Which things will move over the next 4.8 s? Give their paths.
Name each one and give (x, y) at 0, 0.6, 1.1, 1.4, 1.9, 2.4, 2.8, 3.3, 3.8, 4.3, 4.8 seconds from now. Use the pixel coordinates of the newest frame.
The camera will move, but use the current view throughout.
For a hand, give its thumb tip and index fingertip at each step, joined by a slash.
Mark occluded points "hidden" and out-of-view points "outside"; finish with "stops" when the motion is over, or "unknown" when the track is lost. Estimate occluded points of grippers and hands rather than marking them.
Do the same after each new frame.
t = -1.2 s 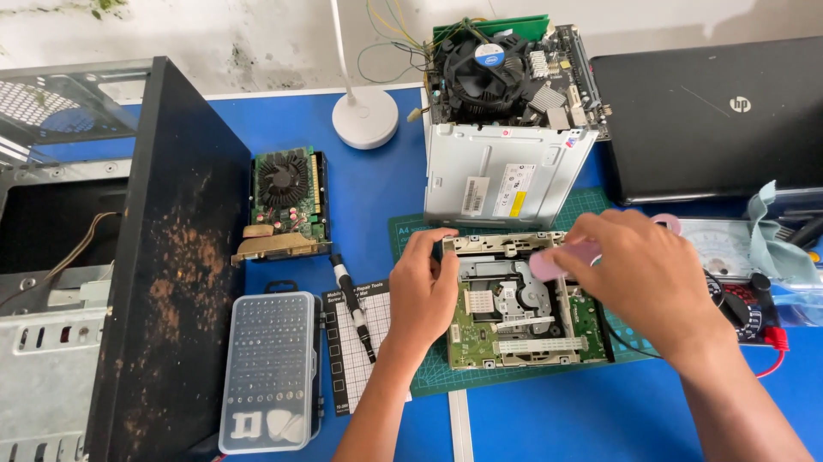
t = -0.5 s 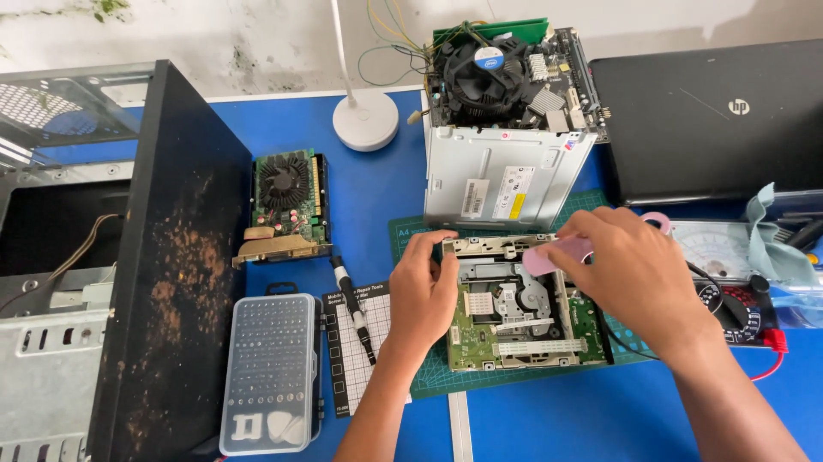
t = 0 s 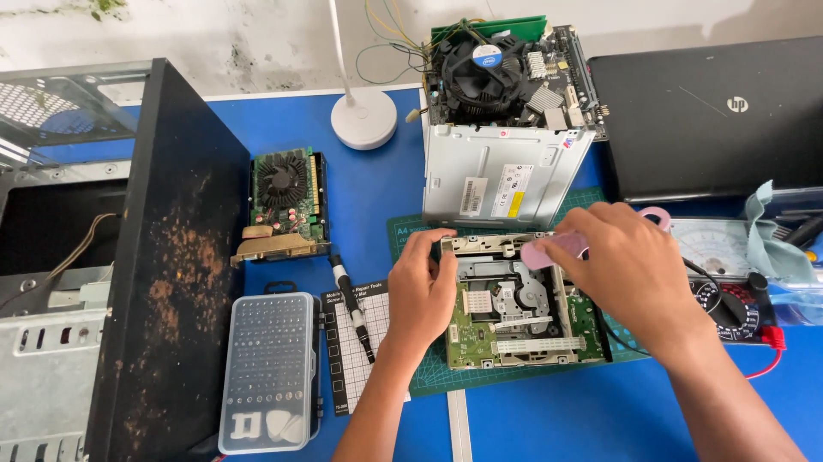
pink cleaning brush: (557, 249) (544, 274) (539, 272) (531, 278) (530, 274) (519, 295) (537, 287) (540, 296) (548, 292) (559, 304) (555, 313)
right hand: (545, 249)/(568, 244) (531, 273)/(540, 264) (528, 271)/(538, 258) (519, 277)/(528, 269) (520, 273)/(531, 259) (501, 294)/(511, 291) (523, 285)/(538, 287) (524, 296)/(537, 291) (531, 296)/(551, 293) (544, 303)/(558, 298) (538, 313)/(552, 308)

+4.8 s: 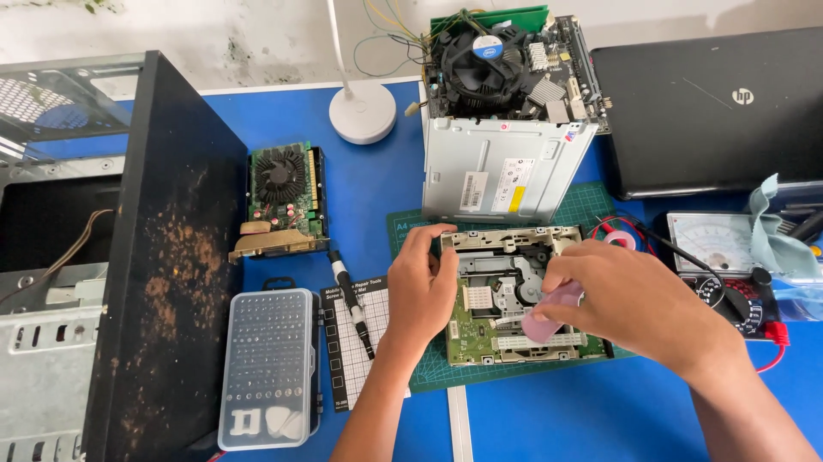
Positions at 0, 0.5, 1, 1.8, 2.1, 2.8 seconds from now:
pink cleaning brush: (556, 309) (565, 303) (567, 301) (562, 291) (557, 281) (539, 286)
right hand: (539, 309)/(553, 304) (552, 305)/(572, 305) (555, 302)/(570, 302) (544, 291)/(562, 292) (548, 277)/(556, 270) (528, 284)/(537, 284)

